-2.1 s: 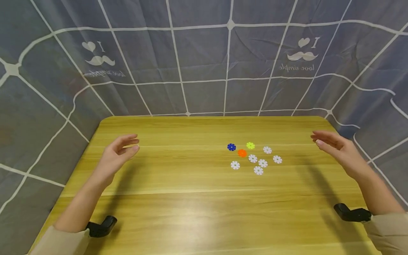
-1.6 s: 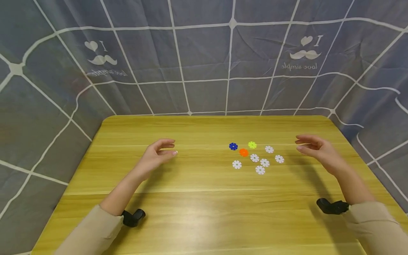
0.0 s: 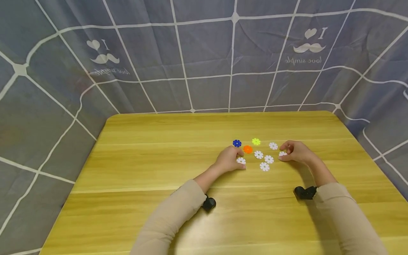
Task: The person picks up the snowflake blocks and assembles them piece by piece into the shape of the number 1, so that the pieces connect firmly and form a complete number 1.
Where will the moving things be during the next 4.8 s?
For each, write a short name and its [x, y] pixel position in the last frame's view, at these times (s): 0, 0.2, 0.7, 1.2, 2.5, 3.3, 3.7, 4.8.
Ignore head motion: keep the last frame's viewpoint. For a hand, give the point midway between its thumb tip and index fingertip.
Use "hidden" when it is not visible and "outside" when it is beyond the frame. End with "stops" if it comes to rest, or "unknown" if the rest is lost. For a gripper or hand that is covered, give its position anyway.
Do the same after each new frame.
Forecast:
white snowflake block: [241, 161] [242, 161] [243, 162] [241, 162] [229, 164] [223, 168] [223, 168] [231, 175]
white snowflake block: [282, 154] [283, 153] [285, 153] [284, 155] [244, 159] [232, 163] [230, 162] [236, 165]
left hand: [243, 161] [243, 162] [243, 163] [244, 164] [229, 161] [223, 166] [223, 165] [230, 169]
right hand: [278, 155] [278, 156] [280, 156] [281, 156] [244, 160] [231, 166] [230, 167] [234, 167]

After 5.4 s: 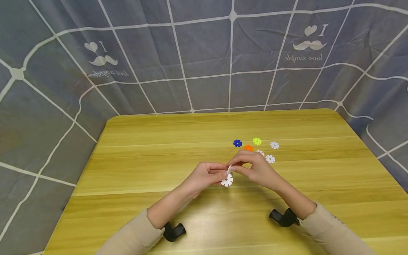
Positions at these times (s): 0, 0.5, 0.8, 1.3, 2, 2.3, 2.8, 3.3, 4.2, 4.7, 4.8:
white snowflake block: [227, 180] [227, 180] [227, 180] [221, 179] [218, 178] stops
white snowflake block: [229, 170] [228, 170] [228, 170] [224, 168] [220, 167] stops
left hand: [227, 172] [228, 171] [227, 171] [222, 169] [218, 169] stops
right hand: [227, 169] [225, 169] [225, 168] [231, 167] [257, 161] [265, 158] [271, 157] [270, 157] stops

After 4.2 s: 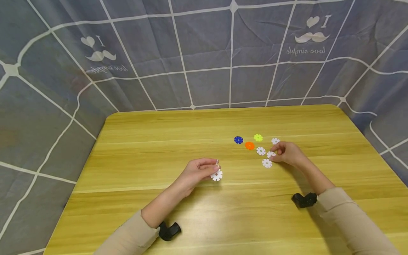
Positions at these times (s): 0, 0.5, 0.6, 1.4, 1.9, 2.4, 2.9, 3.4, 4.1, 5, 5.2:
white snowflake block: [271, 154] [272, 153] [271, 153] [271, 151] [266, 147] [248, 148] [234, 148] [223, 151] [220, 152] [216, 151] [216, 151]
right hand: [269, 156] [270, 155] [270, 155] [271, 152] [263, 147] [245, 147] [233, 148] [221, 151] [218, 153] [214, 151] [214, 152]

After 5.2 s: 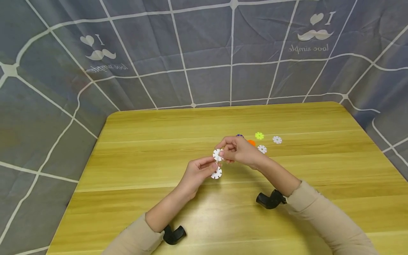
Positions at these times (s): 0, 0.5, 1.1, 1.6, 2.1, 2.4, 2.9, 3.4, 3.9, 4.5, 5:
right hand: [216, 153] [217, 154] [218, 156] [217, 160] [218, 161] [220, 161] [232, 156] [254, 152] [267, 153] [268, 159] [265, 161]

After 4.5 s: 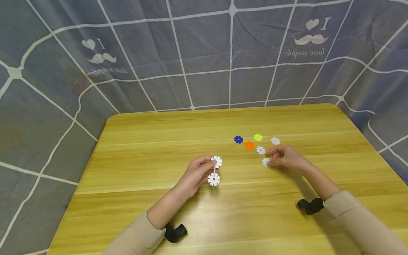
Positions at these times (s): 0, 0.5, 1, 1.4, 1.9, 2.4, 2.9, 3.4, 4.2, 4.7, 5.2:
white snowflake block: [266, 162] [265, 162] [263, 162] [259, 163] [245, 160] [232, 153] [223, 152] [222, 154] [218, 154] [215, 156] [216, 158]
right hand: [266, 160] [264, 163] [261, 163] [258, 165] [242, 160] [229, 151] [221, 150] [219, 151] [214, 149] [211, 151] [213, 154]

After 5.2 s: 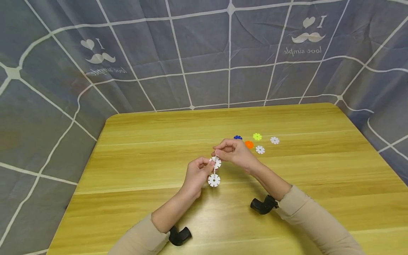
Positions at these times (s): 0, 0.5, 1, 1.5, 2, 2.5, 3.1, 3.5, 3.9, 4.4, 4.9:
left hand: [213, 165] [217, 161] stops
right hand: [213, 152] [218, 149] [219, 152] [217, 155] [227, 149] [254, 145] [275, 139] [276, 138] [272, 138] [272, 140] [269, 140]

